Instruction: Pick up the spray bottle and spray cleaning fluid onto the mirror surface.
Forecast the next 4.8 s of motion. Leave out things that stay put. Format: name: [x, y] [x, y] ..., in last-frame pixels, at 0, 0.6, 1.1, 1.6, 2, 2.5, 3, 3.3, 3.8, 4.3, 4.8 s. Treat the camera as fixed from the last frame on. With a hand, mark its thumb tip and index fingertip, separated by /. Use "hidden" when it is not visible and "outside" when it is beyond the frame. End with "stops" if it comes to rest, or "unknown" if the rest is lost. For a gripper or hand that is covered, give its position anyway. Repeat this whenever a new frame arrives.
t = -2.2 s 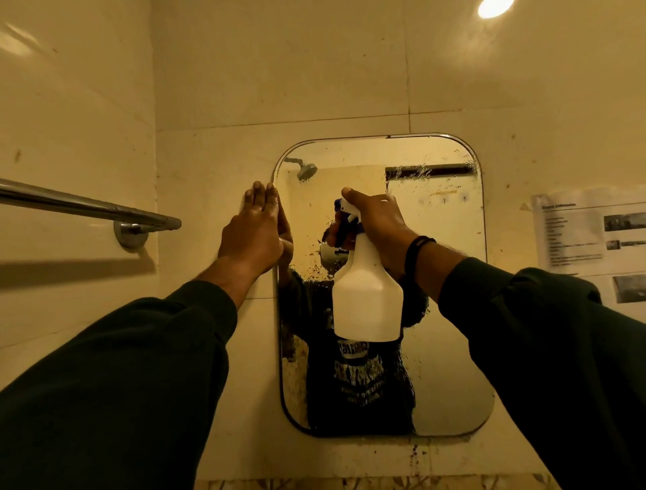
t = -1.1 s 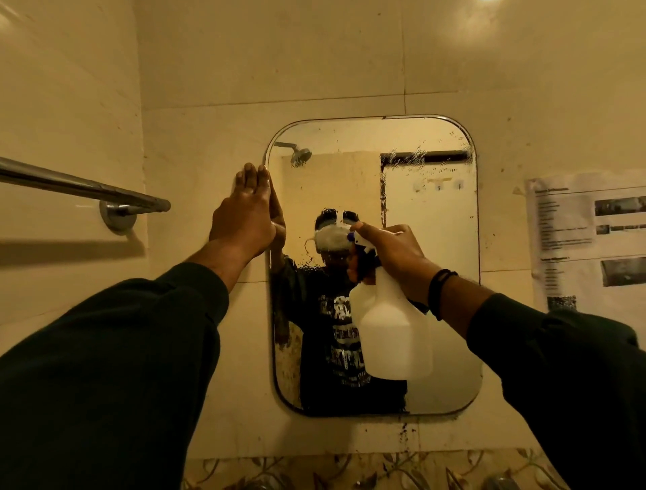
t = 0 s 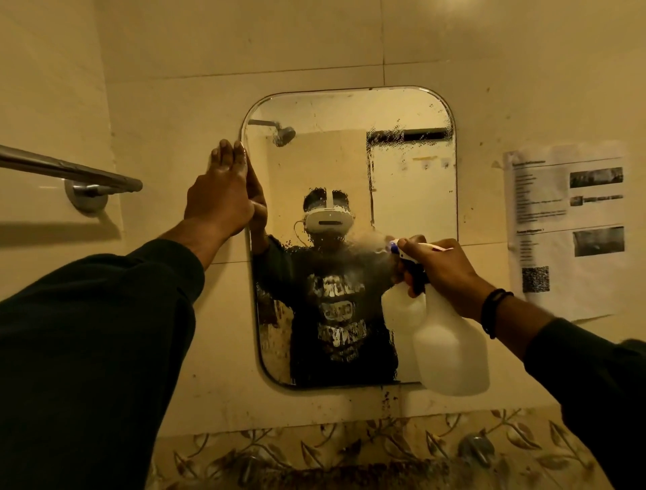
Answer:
translucent white spray bottle: [446, 328] [466, 353] [456, 375] [443, 397] [426, 404] [408, 444] [422, 464] [378, 458] [448, 477] [485, 454] [493, 408]
right hand: [402, 237]/[396, 264] [426, 262]/[417, 283] [406, 282]/[398, 291] [388, 303]/[386, 304] [373, 309]/[375, 311] [336, 344]/[346, 356] [338, 369]/[356, 381] [304, 361]/[322, 377] [376, 369]/[384, 393] [445, 337]/[441, 367] [478, 296]/[466, 323]

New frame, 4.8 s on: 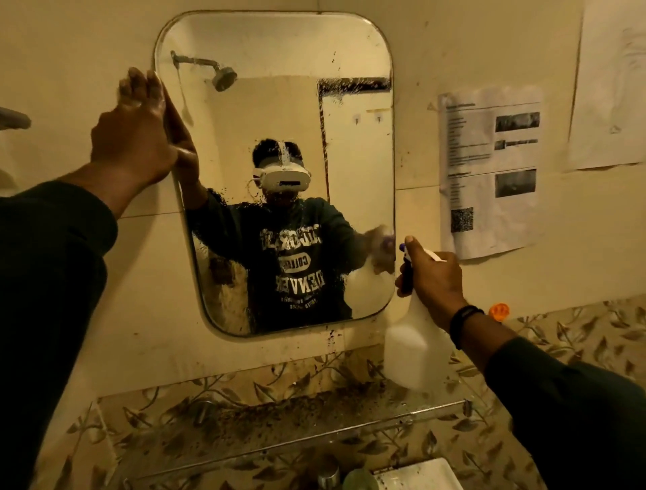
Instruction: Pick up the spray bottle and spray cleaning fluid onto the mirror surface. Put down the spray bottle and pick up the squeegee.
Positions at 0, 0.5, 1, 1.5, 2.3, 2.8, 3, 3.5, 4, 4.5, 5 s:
translucent white spray bottle: [418, 331] [396, 285] [355, 163] [372, 179] [455, 247] outside outside outside outside outside outside
left hand: [175, 150]/[152, 77] [169, 147]/[150, 78] [168, 150]/[151, 79] [168, 145]/[151, 78] [329, 172]/[296, 117] [552, 230]/[540, 170] [579, 274]/[570, 216] [613, 402]/[621, 401] outside outside outside
right hand: [410, 236]/[399, 261] [379, 192]/[364, 211] [376, 64]/[369, 86] [361, 65]/[351, 92] [425, 131]/[420, 163] outside outside outside/[638, 376] outside outside outside

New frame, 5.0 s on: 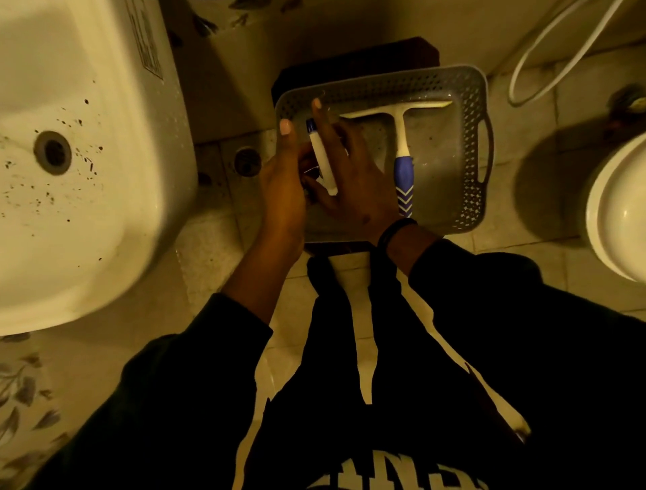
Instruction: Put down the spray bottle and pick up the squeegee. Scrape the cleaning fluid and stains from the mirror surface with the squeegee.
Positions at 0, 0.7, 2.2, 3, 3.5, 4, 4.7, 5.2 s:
translucent white spray bottle: [328, 184] [326, 165] [326, 165] [326, 165] hidden hidden hidden hidden
white squeegee with blue handle: [403, 150] [403, 150] [418, 93] hidden hidden hidden hidden hidden
left hand: [286, 128]/[326, 147] [290, 88]/[300, 71] [406, 87]/[415, 92] unknown
right hand: [303, 176]/[325, 114] [325, 155]/[361, 79] [399, 129]/[421, 84] unknown

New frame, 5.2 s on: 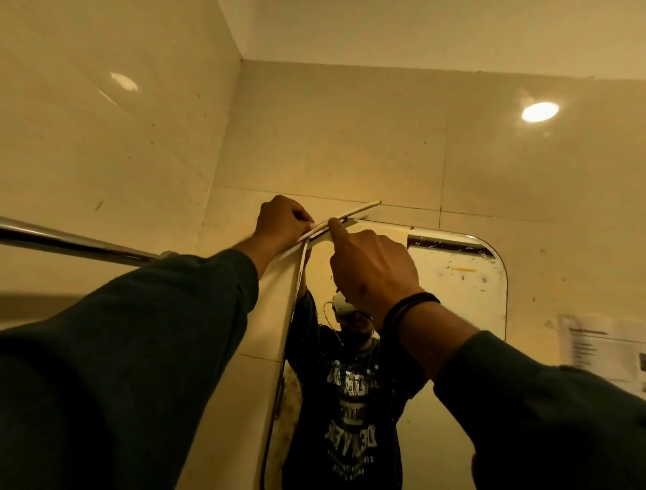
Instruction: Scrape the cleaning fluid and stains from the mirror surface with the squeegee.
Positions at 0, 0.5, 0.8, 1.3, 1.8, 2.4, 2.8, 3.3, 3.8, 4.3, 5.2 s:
white squeegee with blue handle: [345, 237] [345, 259] [360, 312] [350, 247] [379, 321] [357, 245] [412, 279] [373, 244] [479, 282] [358, 243] [477, 260]
right hand: [342, 246]/[334, 211] [343, 278]/[338, 230] [349, 336]/[348, 286] [345, 245]/[339, 226] [370, 337]/[363, 297] [360, 249]/[345, 225] [408, 289]/[395, 252] [373, 244]/[357, 223] [480, 294]/[459, 258] [360, 238]/[343, 220] [480, 260]/[467, 229]

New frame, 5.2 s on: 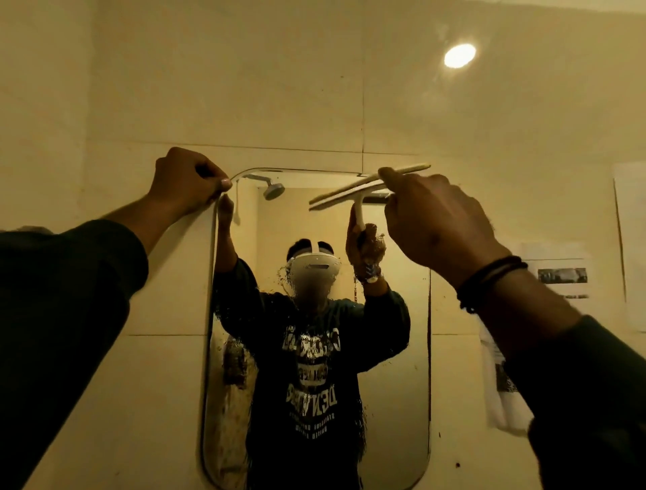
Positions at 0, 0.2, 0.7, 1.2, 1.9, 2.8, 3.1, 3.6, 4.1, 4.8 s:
white squeegee with blue handle: [396, 197] [404, 219] [418, 271] [422, 236] [411, 207] [322, 243] [316, 323] [255, 246] [292, 358] [296, 336]
right hand: [399, 196]/[384, 165] [401, 219]/[392, 190] [405, 270]/[394, 241] [414, 233]/[405, 207] [405, 205]/[393, 194] [319, 240]/[309, 215] [310, 338]/[302, 290] [240, 255]/[233, 233] [287, 388]/[287, 321] [294, 360]/[281, 308]

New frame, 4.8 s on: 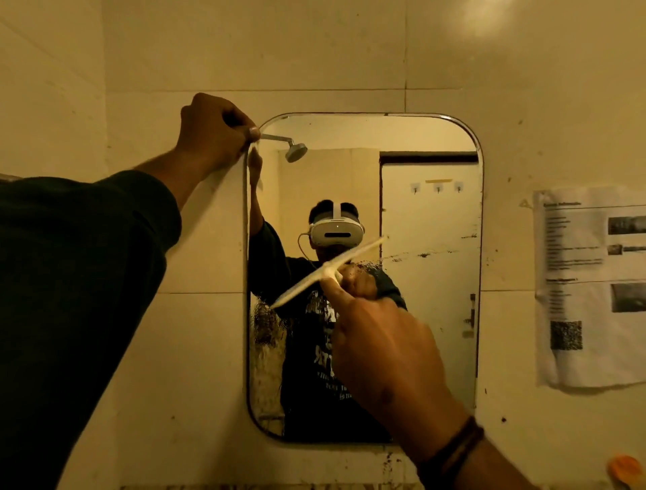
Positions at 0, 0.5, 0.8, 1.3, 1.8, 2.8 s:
white squeegee with blue handle: [340, 290] [361, 268] [381, 253] [393, 298] [403, 315] [431, 334]
right hand: [339, 314]/[324, 261] [358, 272]/[341, 233] [372, 261]/[360, 230] [382, 316]/[374, 264] [393, 332]/[396, 276] [413, 351]/[414, 295]

